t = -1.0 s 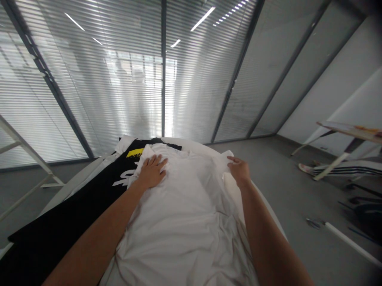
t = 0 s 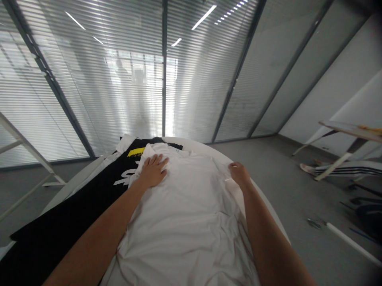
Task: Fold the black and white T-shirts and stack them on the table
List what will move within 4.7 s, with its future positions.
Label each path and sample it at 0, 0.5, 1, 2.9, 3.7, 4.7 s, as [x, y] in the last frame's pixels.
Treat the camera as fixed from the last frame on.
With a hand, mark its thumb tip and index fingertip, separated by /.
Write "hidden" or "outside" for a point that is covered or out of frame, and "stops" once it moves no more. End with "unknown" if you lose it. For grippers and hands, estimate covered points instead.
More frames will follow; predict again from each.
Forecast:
white T-shirt: [180, 211] [181, 210] [180, 210] [177, 210] [175, 208] [168, 212]

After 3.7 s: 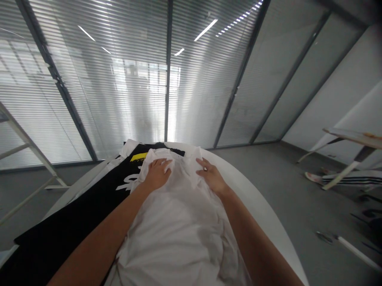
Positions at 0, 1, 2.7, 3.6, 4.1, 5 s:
white T-shirt: [177, 216] [170, 220] [161, 213] [166, 215] [167, 222] [179, 223]
left hand: [169, 168]/[172, 160] [174, 164]/[173, 159] [144, 168]/[148, 157] [155, 163]/[153, 156] [154, 184]/[150, 178] [165, 200]/[156, 202]
right hand: [197, 172]/[194, 159] [181, 187]/[182, 189] [175, 158]/[174, 156] [189, 162]/[189, 157] unknown

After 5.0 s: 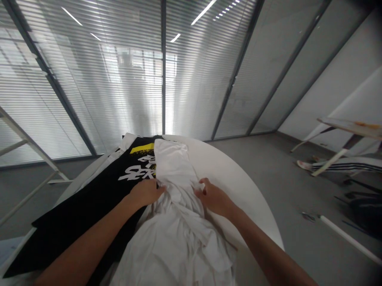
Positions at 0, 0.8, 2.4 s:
white T-shirt: [177, 205] [178, 206] [175, 224]
left hand: [164, 186]/[156, 188] [167, 194]/[167, 192] [161, 206]/[157, 217]
right hand: [196, 191]/[199, 183] [195, 200]/[197, 189] [190, 209]/[186, 208]

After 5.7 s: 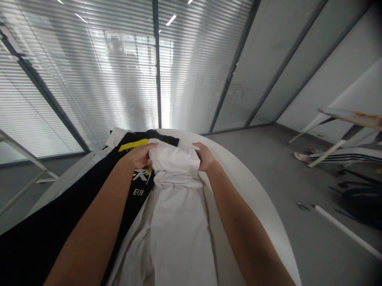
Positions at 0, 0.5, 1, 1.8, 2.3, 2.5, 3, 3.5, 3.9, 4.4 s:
left hand: [160, 146]/[159, 147] [163, 139]/[161, 134] [163, 141]/[161, 138] [163, 152]/[163, 151] [172, 155]/[170, 151] [174, 148]/[173, 146] [161, 143]/[158, 140] [170, 182]/[159, 190] [162, 199]/[158, 202] [158, 177]/[158, 182]
right hand: [191, 146]/[186, 152] [201, 138]/[204, 129] [203, 141]/[206, 140] [198, 156]/[199, 156] [192, 160]/[197, 160] [205, 154]/[208, 153] [195, 145]/[196, 141] [192, 166]/[196, 163] [194, 181]/[195, 171] [165, 185]/[171, 186]

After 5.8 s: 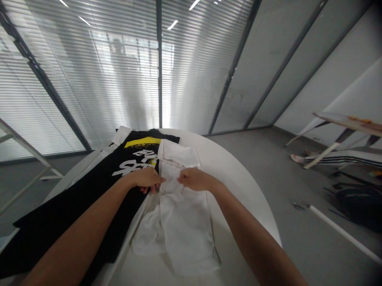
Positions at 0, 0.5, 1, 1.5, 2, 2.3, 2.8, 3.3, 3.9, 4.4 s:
left hand: [167, 180]/[157, 189] [169, 196]/[163, 201] [169, 217]/[159, 212] [162, 230]/[159, 230] [162, 254]/[170, 225] [168, 237]/[172, 239] [176, 240]/[174, 197] [176, 223]/[177, 204] [182, 242]/[178, 205] [157, 213]/[164, 202]
right hand: [179, 180]/[182, 187] [192, 190]/[192, 184] [199, 201]/[199, 189] [202, 218]/[199, 206] [203, 219]/[200, 217] outside/[189, 258] [190, 220]/[195, 231] [193, 212]/[196, 221] [192, 216]/[195, 226] [191, 229]/[181, 210]

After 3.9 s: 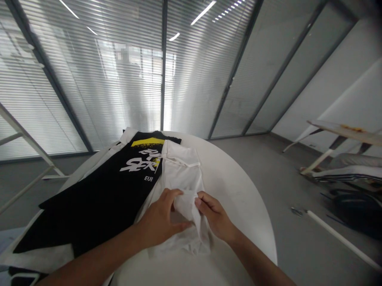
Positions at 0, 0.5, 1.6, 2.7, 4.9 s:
left hand: [186, 222]/[182, 193] [165, 197]/[170, 190] [169, 194]/[173, 192] [169, 238]/[175, 242] unknown
right hand: [195, 199]/[197, 209] [194, 212]/[185, 196] [203, 218]/[203, 215] [210, 240]/[207, 230] [193, 157]/[193, 155]

